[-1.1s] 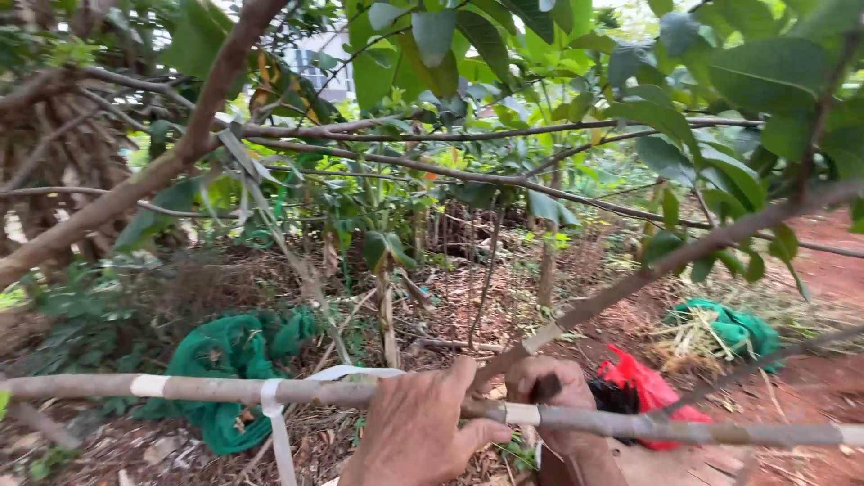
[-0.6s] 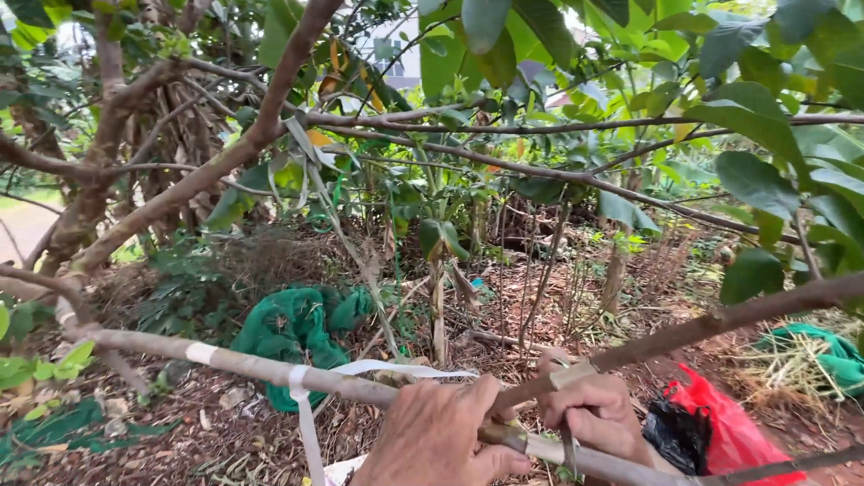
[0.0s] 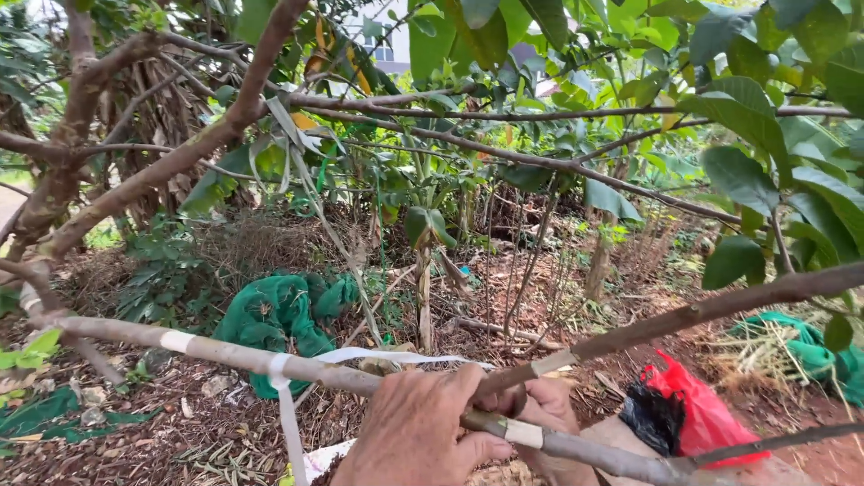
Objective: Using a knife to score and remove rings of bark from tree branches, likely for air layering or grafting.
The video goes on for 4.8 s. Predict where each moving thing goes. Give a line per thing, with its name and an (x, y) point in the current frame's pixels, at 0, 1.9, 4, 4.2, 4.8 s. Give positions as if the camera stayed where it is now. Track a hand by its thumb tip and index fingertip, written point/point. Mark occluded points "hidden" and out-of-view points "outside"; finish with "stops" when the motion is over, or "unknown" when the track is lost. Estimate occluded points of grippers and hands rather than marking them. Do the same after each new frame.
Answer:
knife with dark wooden handle: hidden hidden outside (665, 471) (627, 452)
left hand: (505, 456)/(464, 407) (502, 449)/(470, 401) (528, 378)/(570, 340) (531, 384)/(544, 411) (536, 389)/(546, 411)

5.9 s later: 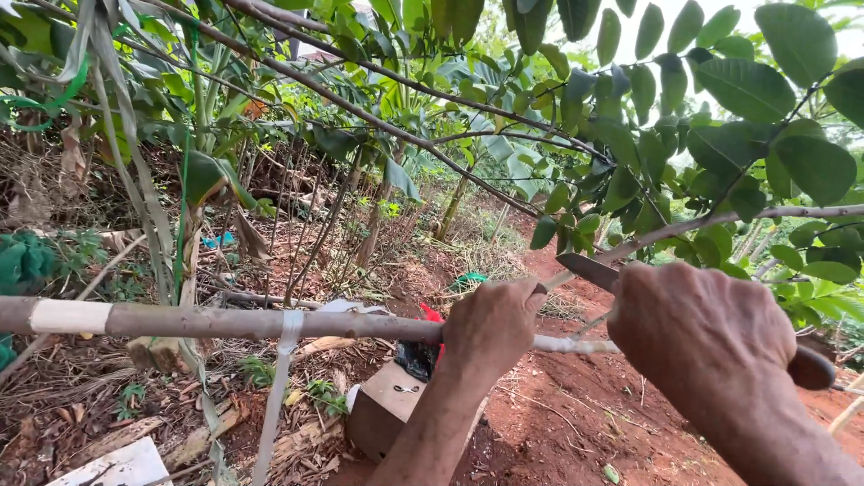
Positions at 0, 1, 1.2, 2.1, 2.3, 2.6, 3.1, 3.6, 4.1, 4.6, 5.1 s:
knife with dark wooden handle: (616, 281) (607, 350) (595, 334) (596, 324) (593, 317) (617, 373) (607, 351) (568, 244) (552, 270) (548, 268) (559, 268)
left hand: (541, 298)/(530, 300) (543, 294)/(539, 304) (542, 295)/(536, 311) (554, 299)/(550, 279) (552, 299)/(548, 283) (556, 297)/(583, 258) (565, 297)/(570, 260) (557, 302)/(557, 278) (558, 299)/(554, 286) (543, 301)/(548, 279) (538, 303)/(555, 274)
right hand: (669, 302)/(673, 347) (598, 367)/(616, 394) (589, 343)/(599, 373) (604, 343)/(589, 336) (605, 335)/(593, 325) (635, 365)/(585, 371) (607, 345)/(591, 340) (572, 231)/(553, 228) (560, 264)/(543, 285) (556, 261)/(548, 286) (558, 257)/(541, 289)

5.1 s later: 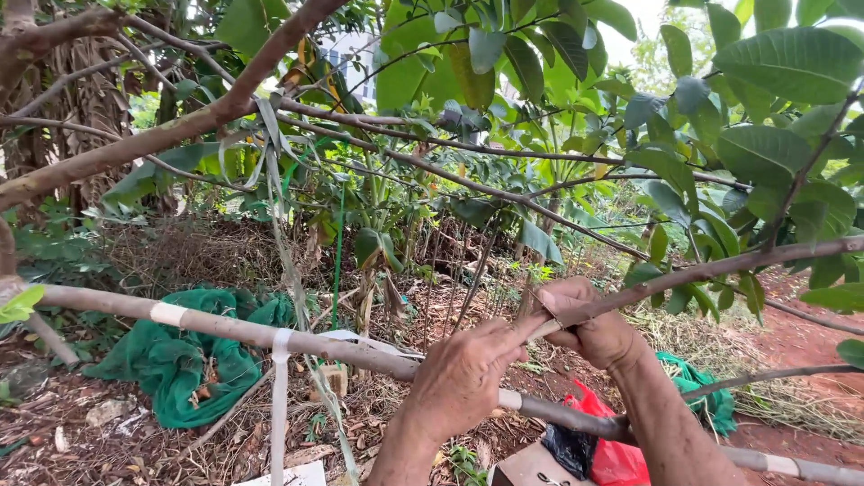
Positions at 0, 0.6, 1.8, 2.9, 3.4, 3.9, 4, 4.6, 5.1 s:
knife with dark wooden handle: (547, 311) (691, 378) (527, 286) (502, 291) (499, 312) (554, 340) (551, 358) (554, 381) (574, 374)
left hand: (513, 348)/(539, 316) (509, 344)/(550, 299) (522, 382)/(518, 358) (532, 397)/(513, 371) (529, 390)/(509, 361) (504, 387)/(505, 360) (501, 381)/(507, 361) (498, 357)/(495, 353) (505, 306)/(509, 316)
right hand: (539, 297)/(530, 335) (717, 342)/(709, 355) (527, 301)/(530, 325) (491, 293)/(494, 313) (499, 315)/(489, 330) (543, 336)/(558, 366) (540, 358)/(553, 386) (547, 386)/(551, 400) (571, 339)/(551, 353)

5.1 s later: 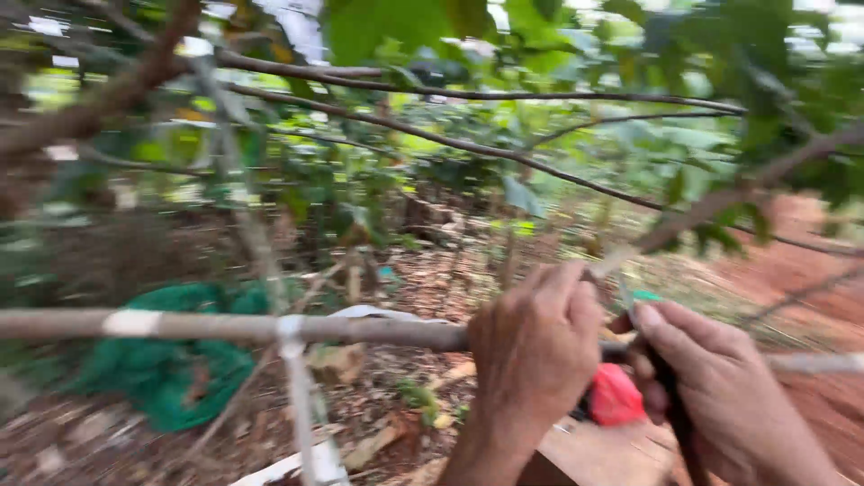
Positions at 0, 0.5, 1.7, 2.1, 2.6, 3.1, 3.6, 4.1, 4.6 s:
knife with dark wooden handle: (649, 351) (623, 309) (591, 328) (610, 338) (637, 364) (632, 364) (621, 381) (697, 390) (670, 264)
left hand: (580, 287)/(582, 296) (596, 279)/(593, 258) (578, 330)/(572, 325) (584, 325)/(585, 297) (582, 323)/(585, 295) (590, 319)/(583, 298) (592, 326)/(575, 302) (586, 330)/(584, 299) (593, 331)/(587, 305)
right hand: (641, 312)/(616, 329) (621, 288)/(589, 311) (587, 316)/(578, 347) (602, 317)/(584, 343) (622, 319)/(614, 348) (621, 336)/(618, 358) (612, 361)/(606, 378) (688, 354)/(673, 372) (671, 230)/(678, 248)

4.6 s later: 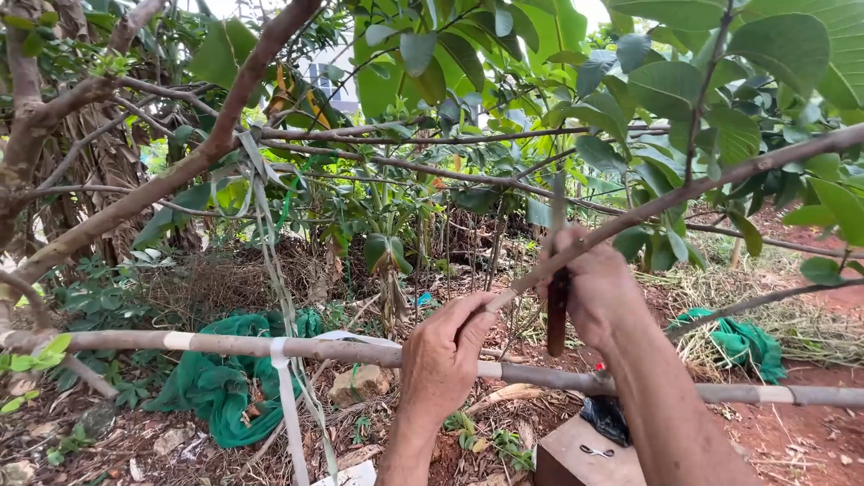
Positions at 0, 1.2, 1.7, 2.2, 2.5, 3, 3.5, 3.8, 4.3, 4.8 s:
knife with dark wooden handle: (558, 265) (499, 303) (497, 305) (507, 305) (517, 307) (564, 333) (570, 347) (564, 345) (565, 354) (540, 326)
left hand: (486, 319)/(493, 301) (486, 330)/(497, 330) (483, 326)/(491, 342) (484, 336)/(489, 290) (488, 341)/(494, 300) (494, 314)/(494, 289) (496, 317)/(503, 300) (500, 321)/(495, 308) (503, 328)/(507, 315) (496, 325)/(506, 311)
right hand: (560, 236)/(558, 251) (501, 287)/(513, 323) (496, 296)/(507, 326) (499, 295)/(518, 331) (509, 296)/(512, 329) (510, 307)/(524, 336) (507, 321)/(527, 348) (509, 316)/(527, 347) (513, 321)/(525, 350) (519, 310)/(536, 357)

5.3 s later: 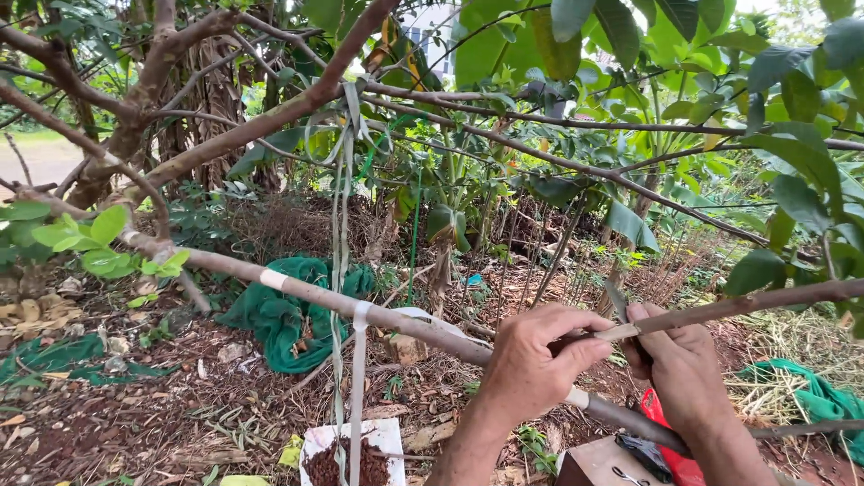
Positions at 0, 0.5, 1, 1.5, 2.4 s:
knife with dark wooden handle: (629, 332) (615, 329) (614, 332) (638, 336) (691, 336)
left hand: (608, 349)/(609, 330) (606, 344)/(598, 333) (604, 341)/(602, 331) (600, 343)/(606, 318) (607, 342)/(626, 309)
right hand: (631, 311)/(626, 355) (613, 311)/(619, 361) (612, 318)/(606, 354) (629, 342)/(634, 370) (708, 303)/(681, 332)

